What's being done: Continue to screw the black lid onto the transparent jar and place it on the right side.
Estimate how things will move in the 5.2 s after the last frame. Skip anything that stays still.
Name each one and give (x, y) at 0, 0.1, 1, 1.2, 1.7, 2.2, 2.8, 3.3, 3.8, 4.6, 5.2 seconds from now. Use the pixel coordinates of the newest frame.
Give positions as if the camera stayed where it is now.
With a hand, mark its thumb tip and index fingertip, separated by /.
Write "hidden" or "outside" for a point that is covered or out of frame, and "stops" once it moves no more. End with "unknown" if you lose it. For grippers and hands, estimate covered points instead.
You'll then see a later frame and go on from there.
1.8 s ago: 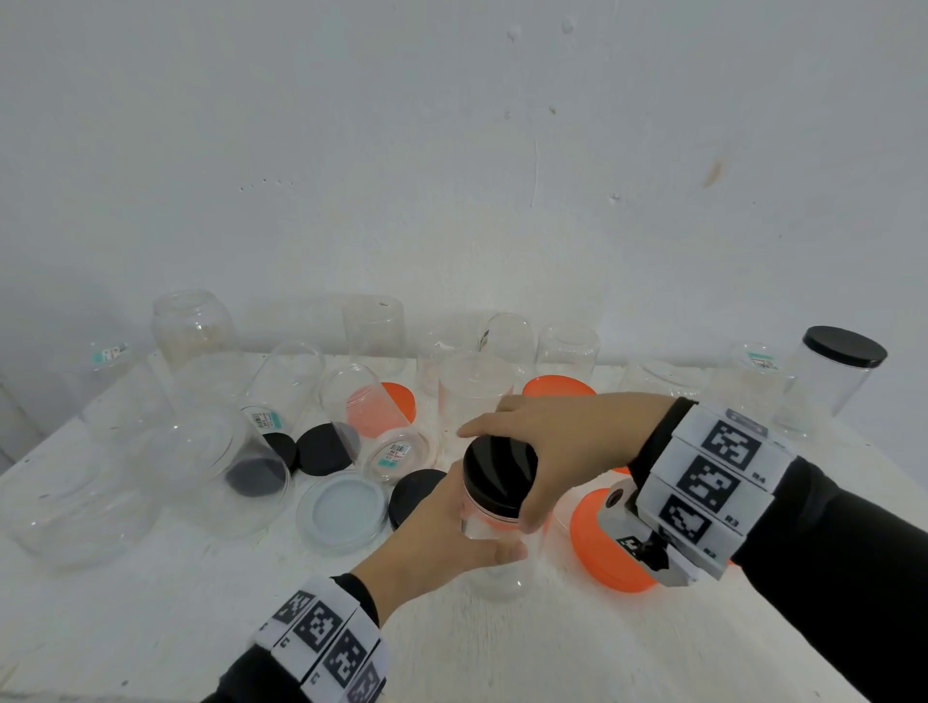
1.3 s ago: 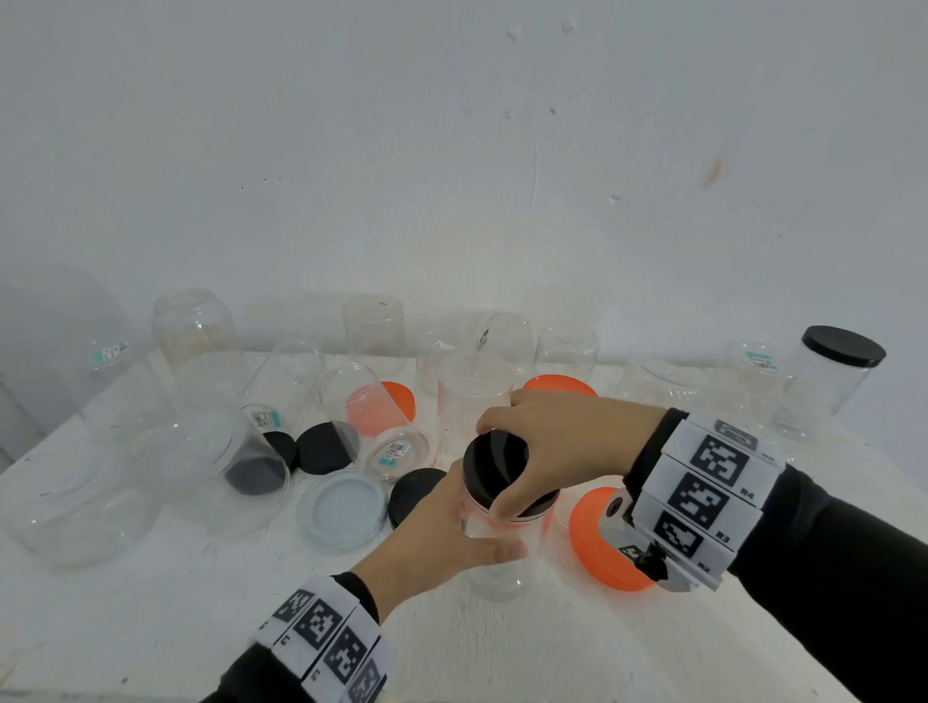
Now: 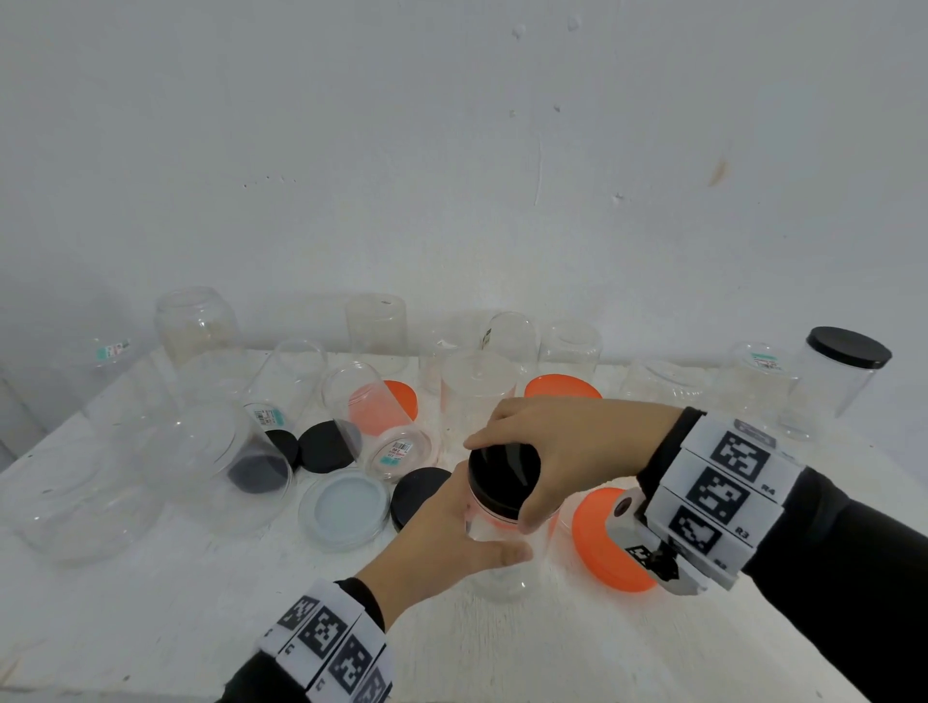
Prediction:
right hand: (505, 518)/(455, 434) (504, 519)/(456, 442) (498, 521)/(457, 446) (469, 508)/(486, 443) (499, 520)/(471, 440) (513, 521)/(464, 444) (502, 521)/(467, 447) (514, 526)/(456, 449) (511, 523)/(455, 449) (495, 521)/(454, 454) (492, 521)/(465, 448)

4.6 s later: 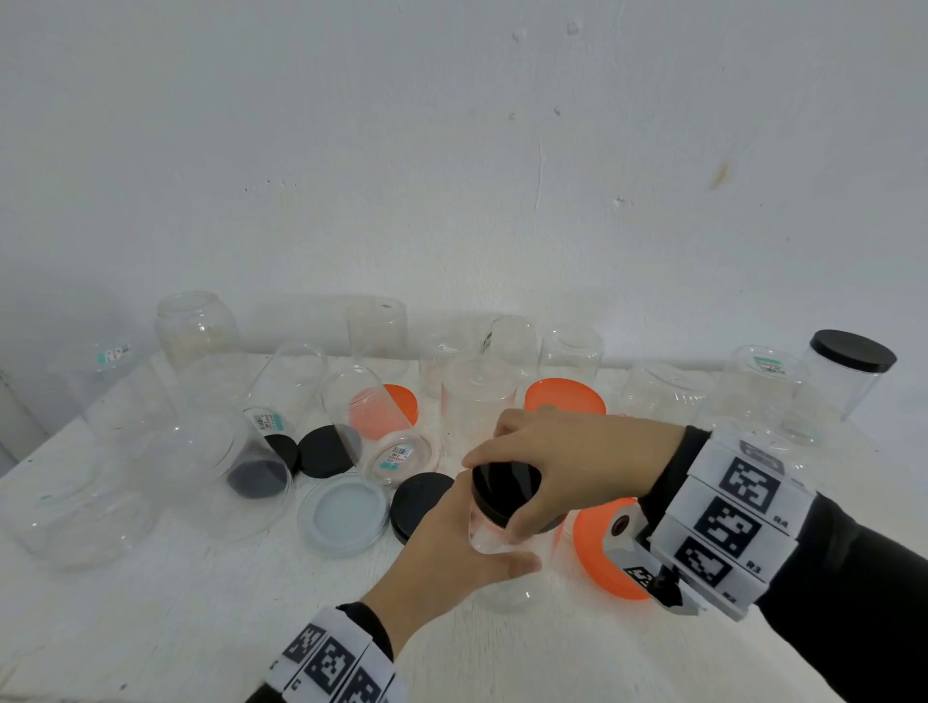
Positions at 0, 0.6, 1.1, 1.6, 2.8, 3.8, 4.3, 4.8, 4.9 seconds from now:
transparent plastic jar: (510, 560) (511, 559) (512, 559) (512, 559) (513, 558) (511, 563) (508, 557) (687, 463) (771, 395)
black screw lid: (515, 490) (516, 489) (517, 490) (516, 491) (516, 489) (517, 487) (532, 486) (851, 425) outside
black screw lid: (420, 500) (420, 500) (420, 500) (420, 500) (420, 500) (420, 500) (420, 500) (449, 503) (451, 504)
left hand: (545, 561)/(510, 468) (547, 561)/(512, 465) (547, 560)/(511, 465) (548, 559)/(512, 467) (545, 557)/(510, 462) (545, 562)/(515, 470) (543, 566)/(526, 484) (467, 529)/(459, 476) (467, 533)/(460, 478)
right hand: (494, 528)/(454, 460) (491, 529)/(465, 453) (482, 524)/(459, 454) (490, 527)/(457, 454) (474, 518)/(478, 448) (496, 525)/(471, 447) (499, 526)/(494, 441) (786, 483)/(784, 378) (884, 427)/(925, 318)

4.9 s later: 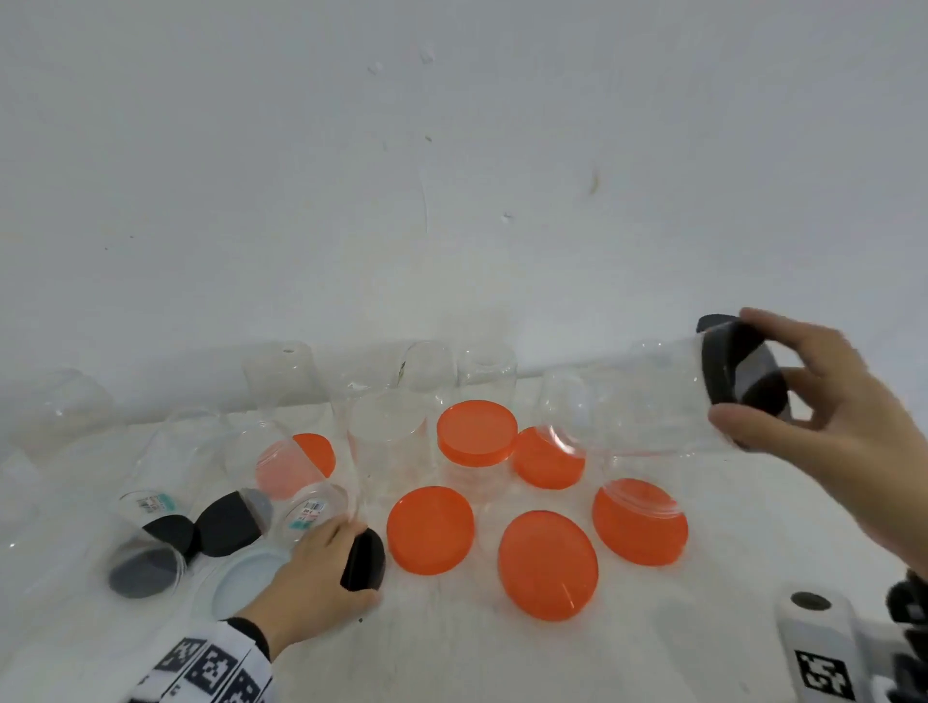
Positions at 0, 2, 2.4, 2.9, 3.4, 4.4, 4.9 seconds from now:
transparent plastic jar: (638, 399) (638, 362) stops
black screw lid: (744, 380) (642, 315) stops
transparent jar with label: (660, 380) (660, 380) (665, 371) (683, 336) (482, 484) (411, 550) (422, 563)
black screw lid: (361, 560) (364, 551) (364, 563) (332, 550) (276, 529) (299, 505) (337, 504)
left hand: (386, 586)/(377, 525) (382, 579)/(364, 503) (382, 589)/(378, 527) (378, 570)/(348, 514) (284, 509)/(300, 484) (327, 499)/(323, 452) (377, 516)/(370, 455)
right hand: (717, 424)/(742, 312) (620, 346)/(640, 326) (649, 363)/(662, 320) (693, 358)/(738, 296) (539, 508)/(524, 514) (422, 653)/(432, 545) (417, 636)/(423, 508)

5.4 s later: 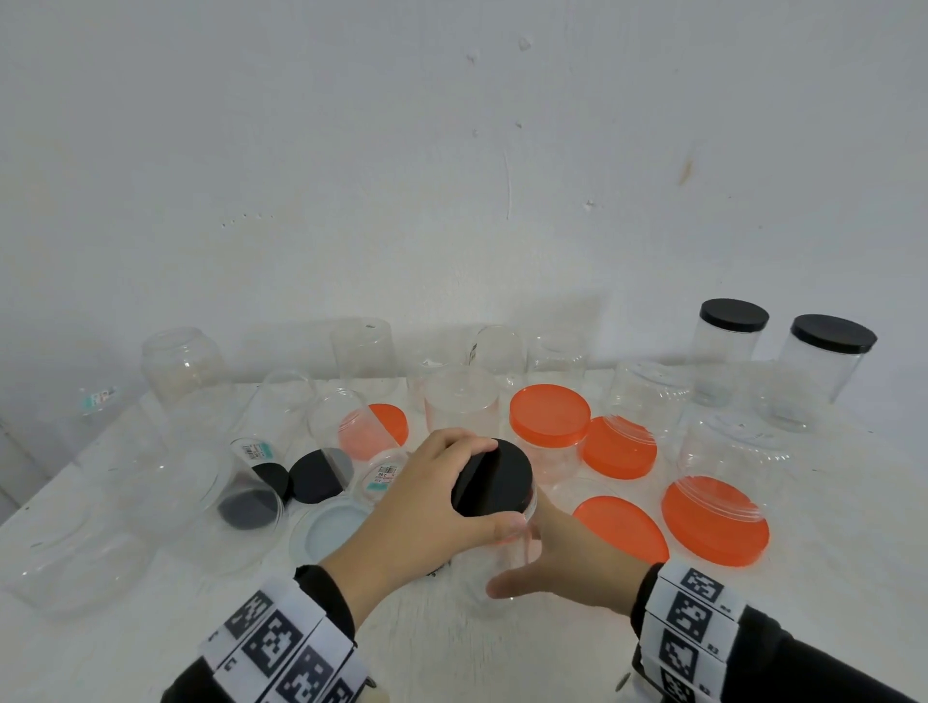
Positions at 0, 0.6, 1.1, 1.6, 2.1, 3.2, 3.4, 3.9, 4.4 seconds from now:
transparent jar with label: (493, 548) (492, 550) (491, 553) (488, 556) (487, 561) stops
black screw lid: (492, 480) (498, 481) (491, 484) (488, 484) (481, 489) stops
left hand: (528, 518)/(506, 434) (533, 522)/(514, 436) (526, 545)/(470, 412) (510, 566)/(486, 474) stops
right hand: (477, 583)/(483, 466) (479, 581)/(488, 464) (489, 590)/(495, 464) (476, 526)/(458, 424) (472, 532)/(433, 454) (495, 533)/(425, 476) (488, 536)/(423, 469) (461, 535)/(434, 460) (477, 542)/(436, 457)

